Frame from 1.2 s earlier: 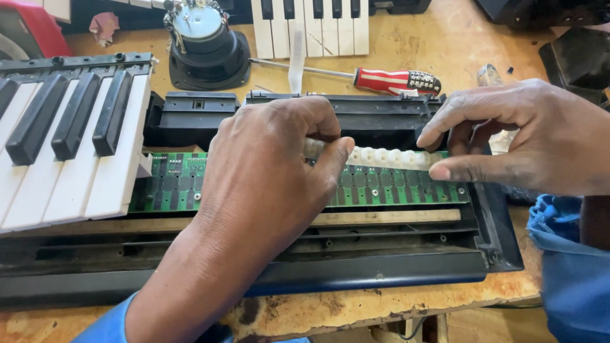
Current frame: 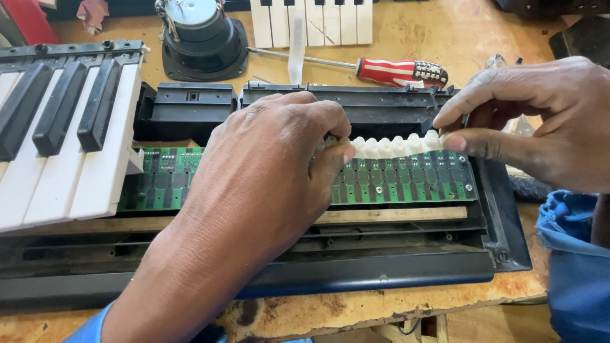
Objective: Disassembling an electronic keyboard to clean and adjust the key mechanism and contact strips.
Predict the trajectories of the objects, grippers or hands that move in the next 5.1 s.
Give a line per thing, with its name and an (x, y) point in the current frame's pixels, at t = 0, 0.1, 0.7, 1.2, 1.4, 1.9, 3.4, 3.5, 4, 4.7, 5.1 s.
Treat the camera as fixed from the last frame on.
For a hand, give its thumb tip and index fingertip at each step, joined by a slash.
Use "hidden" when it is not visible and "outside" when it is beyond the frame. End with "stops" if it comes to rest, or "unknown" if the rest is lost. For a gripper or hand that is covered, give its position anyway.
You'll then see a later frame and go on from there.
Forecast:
white rubber contact strip: (367, 149) (368, 149) (326, 100) (335, 85) (331, 66) (424, 146) (384, 153) stops
left hand: (349, 153)/(342, 147) (346, 152)/(341, 146) (331, 100)/(329, 92) (344, 83)/(327, 88) (350, 66)/(324, 78) (430, 184)/(424, 184) (325, 154)/(342, 148) (324, 155)/(341, 146) (323, 159)/(343, 144) (319, 158)/(338, 143) (325, 158)/(340, 144)
right hand: (445, 143)/(438, 129) (445, 148)/(439, 128) (463, 206)/(425, 192) (519, 173)/(471, 146) (426, 245)/(383, 209) (439, 141)/(402, 139) (474, 156)/(429, 137) (473, 154)/(446, 138) (468, 162)/(454, 145) (480, 165)/(460, 167) (476, 162)/(466, 167)

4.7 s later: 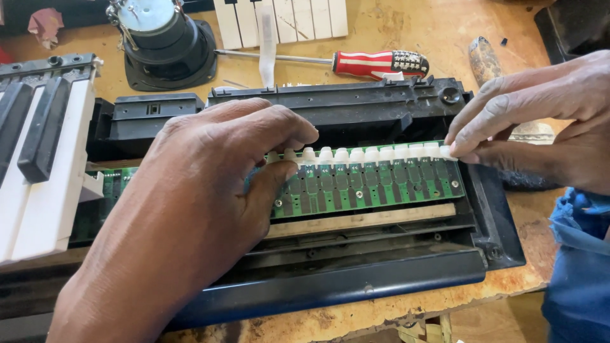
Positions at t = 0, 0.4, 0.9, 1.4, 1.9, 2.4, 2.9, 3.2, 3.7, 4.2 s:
white rubber contact strip: (356, 155) (357, 155) (356, 156) (354, 156) (358, 159) (272, 175) (278, 175) (278, 177) (273, 173) (273, 174)
left hand: (288, 165)/(308, 147) (295, 164)/(310, 147) (296, 164)/(309, 147) (292, 164)/(305, 147) (294, 165)/(304, 150) (403, 150)/(421, 150) (453, 155)/(471, 107) (451, 166)/(445, 152) (423, 157)/(422, 172) (413, 163)/(412, 186)
right hand: (462, 157)/(442, 160) (458, 155)/(448, 160) (461, 168)/(436, 160) (466, 173)/(433, 160) (465, 177)/(441, 160) (442, 172)/(444, 164) (451, 156)/(448, 155) (440, 166)/(454, 155) (449, 172)/(443, 151) (456, 170)/(448, 147)

